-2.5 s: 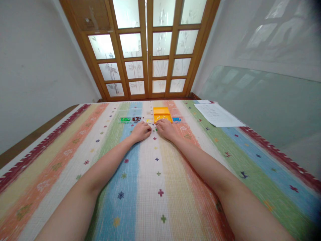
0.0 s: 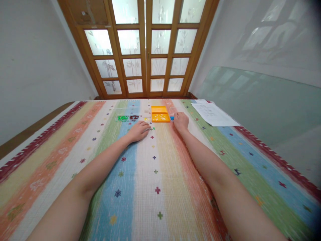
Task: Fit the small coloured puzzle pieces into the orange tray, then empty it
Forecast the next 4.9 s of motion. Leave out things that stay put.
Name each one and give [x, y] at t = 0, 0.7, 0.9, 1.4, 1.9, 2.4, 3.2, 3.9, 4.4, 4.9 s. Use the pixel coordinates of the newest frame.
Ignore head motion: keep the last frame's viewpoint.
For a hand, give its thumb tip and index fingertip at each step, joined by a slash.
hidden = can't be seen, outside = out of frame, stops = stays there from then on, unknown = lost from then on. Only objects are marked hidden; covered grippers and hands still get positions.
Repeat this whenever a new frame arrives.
left hand: [149, 132]/[152, 129] [150, 130]/[154, 127] [143, 124]/[147, 120] [123, 115]/[126, 114] [123, 115]/[126, 115] [147, 129]/[150, 127] [152, 134]/[156, 131] [125, 116]/[126, 115] [127, 118]/[128, 115] [127, 118]/[128, 116]
right hand: [176, 114]/[174, 117] [170, 115]/[168, 117] [167, 116]/[165, 117] [162, 119]/[160, 120] [162, 119]/[160, 120] [162, 120]/[160, 121] [162, 120]/[159, 121] [157, 124]/[154, 123] [146, 135]/[142, 130] [153, 126]/[148, 121]

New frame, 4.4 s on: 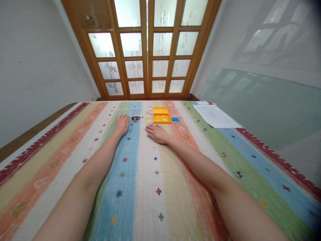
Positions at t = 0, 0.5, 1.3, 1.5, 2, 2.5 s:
left hand: [128, 119]/[130, 116] [128, 119]/[130, 117] [129, 119]/[130, 117] [130, 119]/[130, 117] [131, 120]/[131, 117] [138, 124]/[139, 119]
right hand: [147, 135]/[144, 131] [154, 127]/[150, 122] unknown

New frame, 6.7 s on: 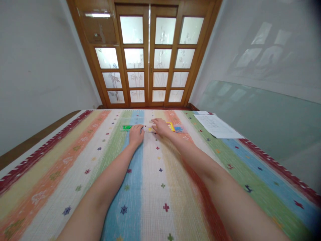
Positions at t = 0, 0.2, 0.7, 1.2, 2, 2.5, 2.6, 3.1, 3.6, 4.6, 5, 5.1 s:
left hand: [143, 130]/[145, 127] [141, 129]/[143, 127] [142, 130]/[144, 127] [142, 131]/[144, 129] [143, 133]/[145, 130] [142, 127]/[144, 123] [141, 124]/[142, 119] [141, 131]/[143, 126] [141, 136]/[143, 129] [131, 124]/[131, 117] [127, 125]/[126, 119] [128, 127]/[128, 121]
right hand: [153, 126]/[152, 121] [153, 130]/[151, 127] [154, 133]/[150, 131] stops

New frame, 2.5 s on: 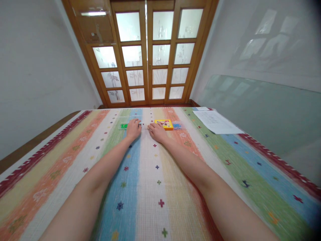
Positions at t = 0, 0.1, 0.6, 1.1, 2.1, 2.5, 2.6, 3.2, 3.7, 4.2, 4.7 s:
left hand: [140, 126]/[141, 122] [139, 123]/[140, 117] [139, 130]/[141, 124] [139, 134]/[141, 127] [128, 123]/[128, 116] [125, 124]/[124, 117] [126, 126]/[126, 120] [129, 131]/[127, 124] [128, 132]/[128, 125] [133, 129]/[132, 123] [138, 132]/[136, 124]
right hand: [150, 131]/[148, 128] [150, 131]/[148, 128] [150, 131]/[149, 127] [151, 131]/[149, 127] [151, 130]/[150, 128] [152, 130]/[150, 128] [152, 130]/[150, 128] [152, 131]/[150, 128] [155, 126]/[154, 123] [173, 130]/[173, 124] [170, 128]/[172, 124]

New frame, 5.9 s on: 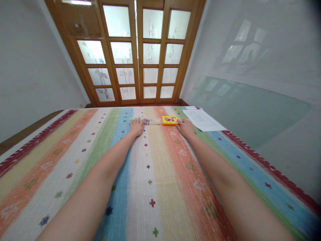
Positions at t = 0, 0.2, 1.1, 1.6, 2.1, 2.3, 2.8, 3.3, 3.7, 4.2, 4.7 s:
left hand: [144, 125]/[145, 120] [146, 126]/[145, 119] [132, 140]/[133, 134] [143, 143]/[142, 133] [145, 147]/[144, 135] stops
right hand: [177, 125]/[178, 121] [178, 125]/[178, 120] [181, 133]/[179, 130] [152, 141]/[150, 135] [145, 147]/[145, 135] stops

